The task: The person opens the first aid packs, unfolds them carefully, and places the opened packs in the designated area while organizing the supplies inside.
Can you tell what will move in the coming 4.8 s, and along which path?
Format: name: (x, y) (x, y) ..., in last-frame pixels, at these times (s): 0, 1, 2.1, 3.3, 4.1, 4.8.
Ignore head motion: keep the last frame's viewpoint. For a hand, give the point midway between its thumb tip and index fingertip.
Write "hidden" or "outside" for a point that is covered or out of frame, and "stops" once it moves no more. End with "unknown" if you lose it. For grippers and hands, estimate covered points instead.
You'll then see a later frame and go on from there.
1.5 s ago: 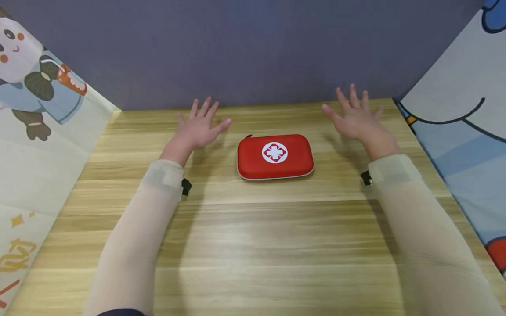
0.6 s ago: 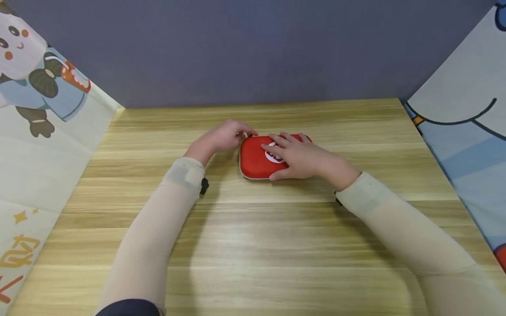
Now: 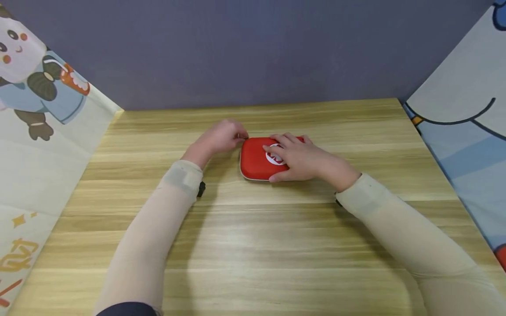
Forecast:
left hand: (247, 138) (231, 151) (237, 166) (246, 147) (247, 160) (249, 173)
right hand: (269, 164) (271, 164) (269, 151) (271, 171) stops

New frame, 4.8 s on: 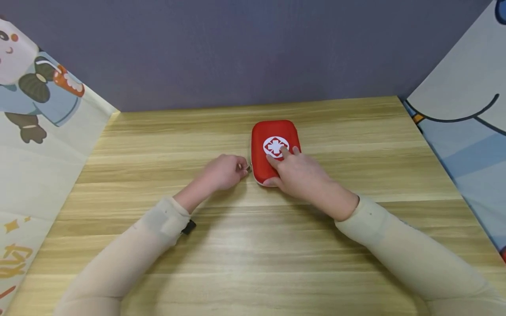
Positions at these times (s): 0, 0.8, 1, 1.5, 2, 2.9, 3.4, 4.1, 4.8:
red zippered first aid case: (277, 154) (276, 153) (276, 153) (279, 151) (282, 152) (287, 160) stops
left hand: (247, 174) (248, 185) (247, 188) (257, 194) (247, 189) (244, 168) (243, 180) (252, 195) (254, 195)

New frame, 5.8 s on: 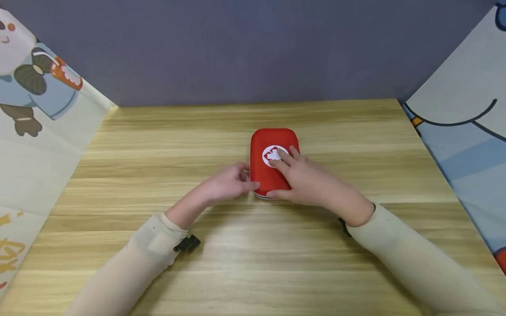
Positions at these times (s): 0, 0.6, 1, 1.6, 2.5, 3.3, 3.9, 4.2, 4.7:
white and green medical packets: hidden hidden (255, 149) (255, 149) (255, 149) (253, 152) (253, 133) (275, 124) (311, 132)
left hand: (258, 178) (263, 171) (254, 168) (239, 170) (239, 166) stops
right hand: (272, 178) (266, 175) (286, 156) (328, 154) (289, 141) (274, 156) (276, 130) (293, 105) (324, 116)

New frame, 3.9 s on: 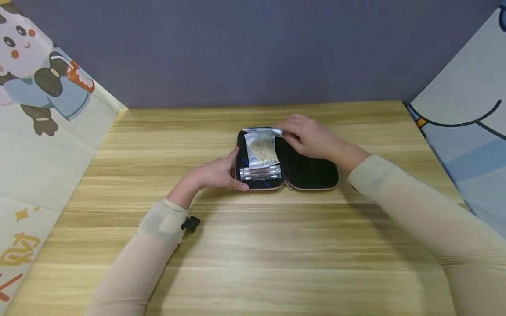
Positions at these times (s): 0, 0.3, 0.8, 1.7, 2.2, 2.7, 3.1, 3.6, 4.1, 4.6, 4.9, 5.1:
white and green medical packets: (263, 132) (283, 123) (316, 131) (301, 151) (300, 149) (302, 150) stops
packet of cotton swabs: (262, 150) (262, 150) (262, 150) (262, 150) (262, 150) (262, 150) (262, 150) (262, 150) (261, 149) (268, 143) (280, 126) (301, 117)
right hand: (281, 130) (299, 106) (329, 117) (319, 137) (320, 135) (319, 137) (322, 136) (303, 120) (269, 143) (274, 140) (290, 122) (303, 105)

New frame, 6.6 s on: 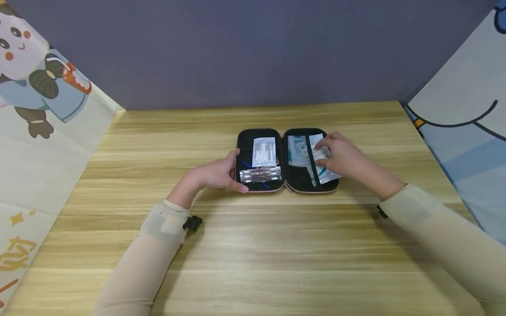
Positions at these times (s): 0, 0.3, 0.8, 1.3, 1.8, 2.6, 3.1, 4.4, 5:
packet of cotton swabs: (323, 164) (318, 162) (315, 161) (306, 155) stops
bunch of wrapped iodine swab sticks: (260, 175) (260, 175) (260, 175) (260, 175) (260, 175) (260, 175) (260, 175) (260, 175) (289, 149)
right hand: (319, 157) (319, 157) (322, 159) (317, 155) (317, 152) (303, 134) (274, 144) (268, 177) (299, 150)

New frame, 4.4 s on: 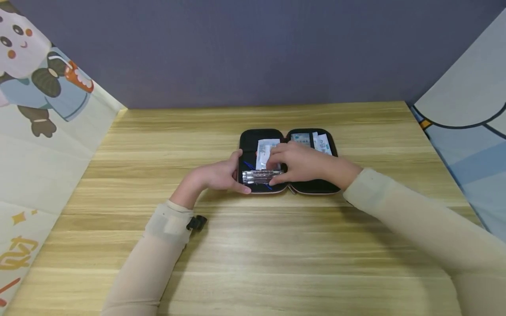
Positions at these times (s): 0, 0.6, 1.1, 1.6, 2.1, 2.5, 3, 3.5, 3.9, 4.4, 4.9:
bunch of wrapped iodine swab sticks: (263, 176) (292, 150) (338, 156) (346, 173) (341, 174) (321, 177) (321, 180) (315, 181) stops
right hand: (271, 178) (303, 152) (347, 158) (351, 176) (343, 177) (328, 180) (342, 179) (335, 183) (330, 182) (314, 158) (275, 162)

